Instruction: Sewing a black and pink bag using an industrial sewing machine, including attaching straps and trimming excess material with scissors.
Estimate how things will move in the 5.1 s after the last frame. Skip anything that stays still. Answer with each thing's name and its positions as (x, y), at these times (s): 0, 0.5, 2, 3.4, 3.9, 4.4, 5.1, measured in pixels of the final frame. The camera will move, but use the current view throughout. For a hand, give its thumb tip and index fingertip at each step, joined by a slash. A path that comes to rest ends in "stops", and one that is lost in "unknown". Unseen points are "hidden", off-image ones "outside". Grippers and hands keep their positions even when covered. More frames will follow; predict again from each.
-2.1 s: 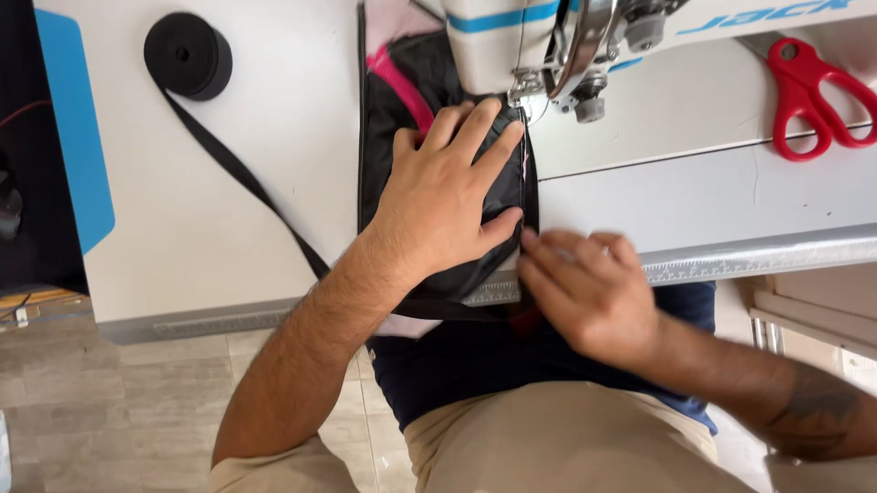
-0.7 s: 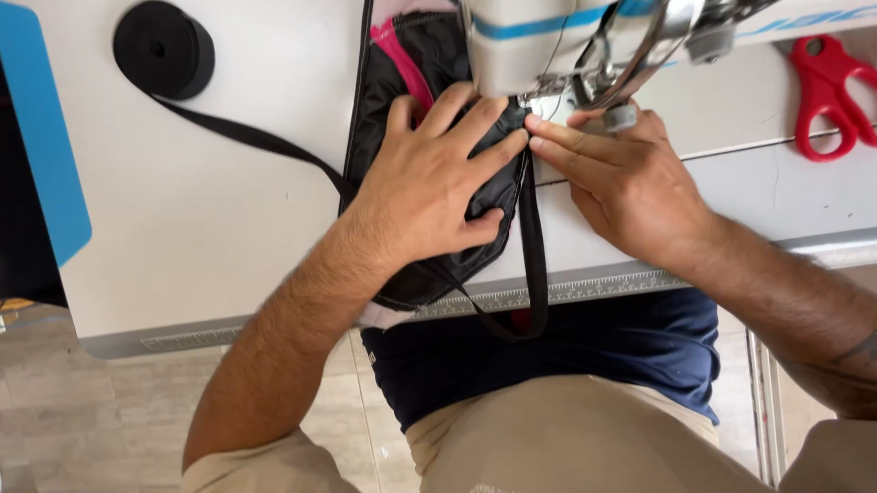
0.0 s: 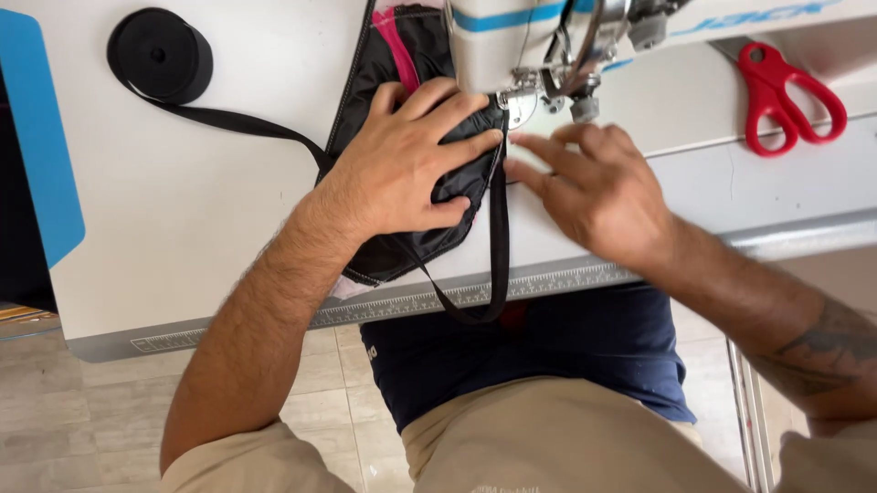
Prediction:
black and pink zippered bag: (411, 148) (414, 147) (415, 144) (428, 163) (426, 165) stops
black strap tape with roll: (500, 240) (512, 240) (522, 239) (515, 254) (521, 254) (522, 255) (533, 245)
left hand: (471, 206)/(493, 137) (469, 204)/(500, 134) (474, 197)/(497, 129) (500, 194)/(499, 166) (495, 191)/(495, 162) (497, 194)/(500, 158) (503, 180)/(498, 140)
right hand: (534, 173)/(511, 160) (528, 186)/(516, 187) (558, 175)/(510, 134) (501, 346)/(511, 317) (532, 181)/(512, 159) (532, 169)/(508, 151) (545, 247)/(530, 234)

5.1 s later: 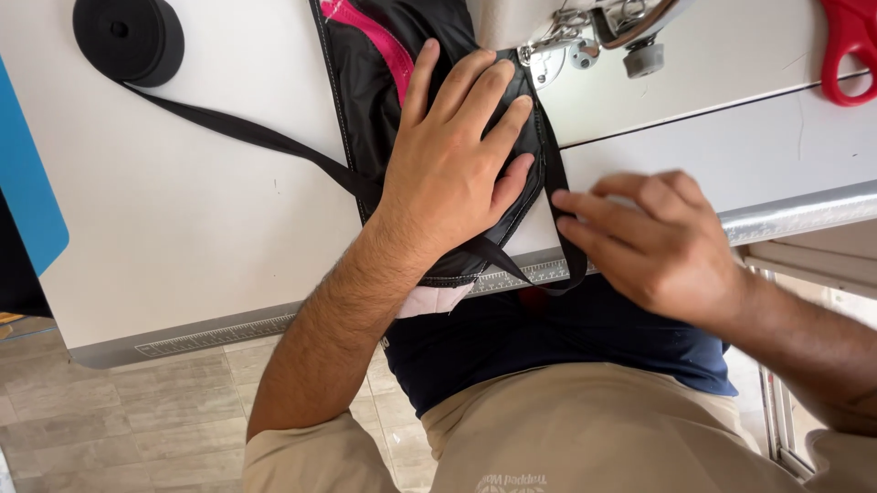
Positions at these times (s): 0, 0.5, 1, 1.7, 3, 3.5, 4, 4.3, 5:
black and pink zippered bag: (430, 137) (438, 127) (427, 133) (430, 137) (431, 123) (431, 121) (424, 117) stops
left hand: (528, 152)/(522, 103) (531, 142)/(531, 149) (524, 155)/(536, 142) (518, 170)/(516, 132) (515, 195)/(537, 153) (510, 194)/(539, 153) (508, 192)/(537, 150) (503, 196)/(539, 149) (512, 192)/(535, 154)
right hand: (580, 227)/(563, 215) (572, 273)/(562, 265) (581, 158)/(543, 135) (592, 151)/(538, 127) (571, 293)/(562, 275) (599, 147)/(570, 137) (569, 202)/(560, 201) (581, 162)/(559, 142) (602, 156)/(550, 136)

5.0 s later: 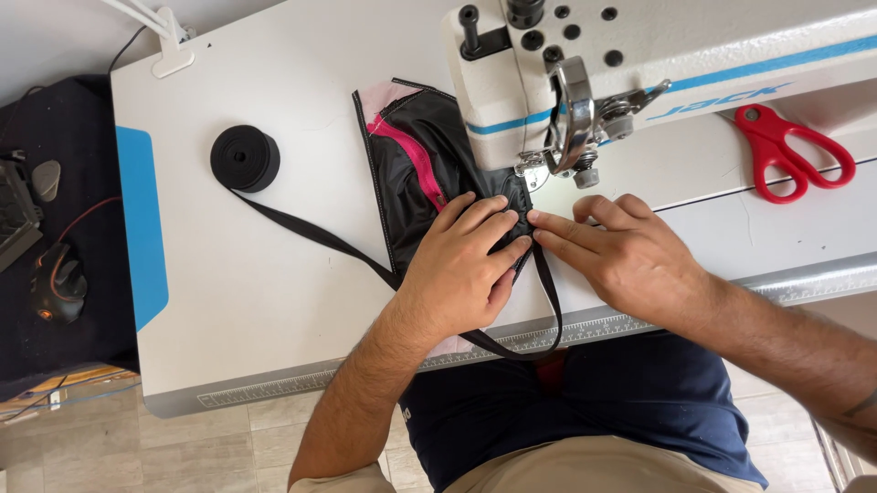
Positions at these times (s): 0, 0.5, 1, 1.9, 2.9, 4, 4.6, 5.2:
black and pink zippered bag: (444, 212) (437, 200) (433, 178) (437, 177) (434, 175) (426, 171) (424, 192) (431, 189)
black strap tape with roll: (550, 288) (544, 273) (542, 260) (539, 264) (539, 262) (543, 245) (540, 241) (520, 294)
left hand: (511, 267)/(527, 239) (507, 252)/(521, 225) (502, 232)/(516, 206) (506, 233)/(518, 211) (506, 225)/(517, 207) (502, 232)/(508, 185) (514, 273)/(503, 190) (509, 257)/(517, 198)
right hand: (580, 240)/(539, 226) (566, 231)/(533, 214) (556, 225)/(534, 219) (543, 241)/(537, 241) (551, 238)/(530, 226) (552, 246)/(541, 238) (560, 290)/(552, 284) (518, 346)/(513, 343)

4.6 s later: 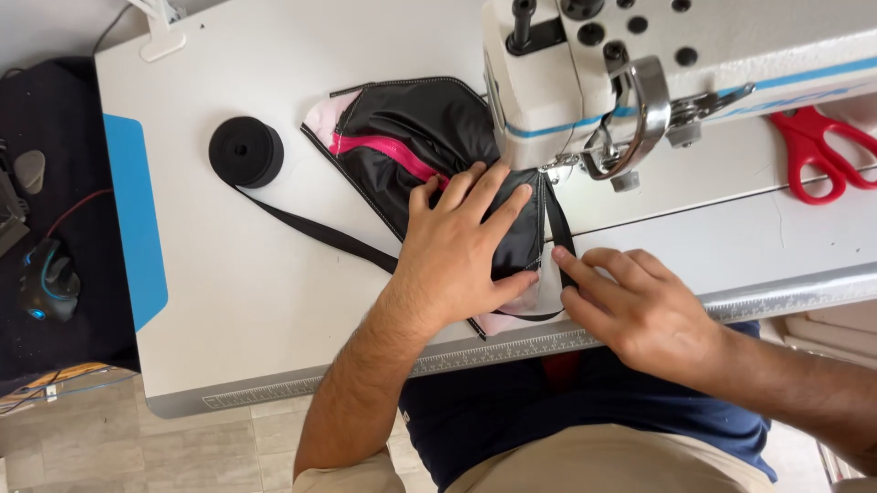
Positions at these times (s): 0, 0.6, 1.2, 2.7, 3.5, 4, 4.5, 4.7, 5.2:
black and pink zippered bag: (438, 192) (446, 189) (438, 189) (443, 203) (443, 200) (438, 199) (438, 199) (433, 195) (425, 176)
black strap tape with roll: (563, 246) (541, 302) (541, 293) (568, 270) (575, 299) (570, 287) (569, 290) (568, 284) (573, 280)
left hand: (533, 277)/(523, 191) (528, 261)/(538, 200) (524, 260)/(534, 205) (547, 259)/(541, 213) (536, 260)/(550, 234) (541, 262)/(549, 228) (540, 262)/(538, 225) (538, 259)/(536, 222) (532, 233)/(530, 204)
right hand: (583, 298)/(574, 291) (539, 356)/(533, 352) (571, 232)/(545, 214) (582, 218)/(546, 203) (591, 354)/(591, 349) (588, 247)/(560, 225) (594, 244)/(558, 227) (586, 243)/(556, 223) (580, 253)/(557, 234)

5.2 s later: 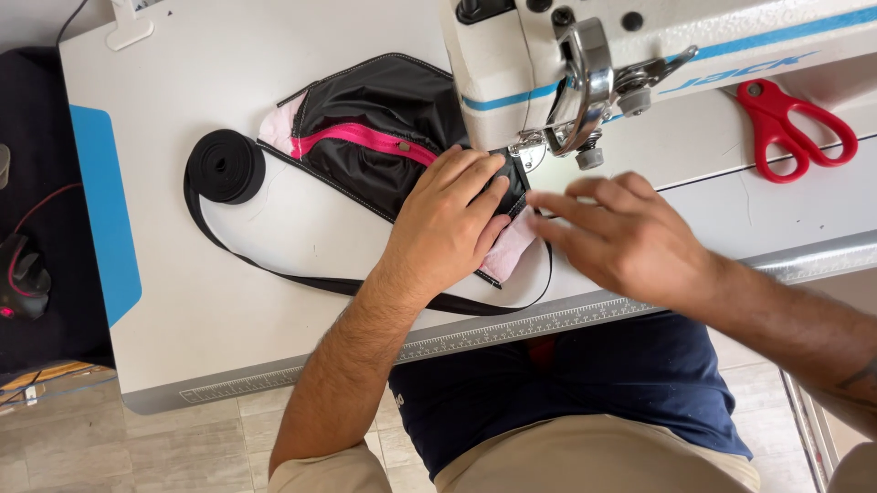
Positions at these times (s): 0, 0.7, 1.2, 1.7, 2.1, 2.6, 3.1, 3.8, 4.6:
black and pink zippered bag: (400, 159) (406, 157) (402, 159) (402, 158) (400, 152) (388, 132) (387, 130) (391, 128) (385, 105)
black strap tape with roll: (550, 260) (548, 274) (545, 277) (546, 276) (544, 269) (547, 245) (550, 241) (551, 250) (550, 236)
left hand: (509, 214)/(505, 185) (520, 236)/(524, 213) (520, 239)/(527, 219) (518, 234)/(516, 219) (518, 232)/(509, 219) (507, 221)/(508, 180) (503, 218)/(519, 191) (514, 209)/(515, 200) (484, 195)/(516, 171)
right hand: (556, 233)/(531, 214) (558, 318)/(549, 317) (580, 259)/(562, 252) (566, 238)/(535, 228) (567, 230)/(528, 207) (560, 204)/(525, 194) (554, 223)/(544, 216) (557, 220)/(531, 212) (559, 212)/(530, 199)

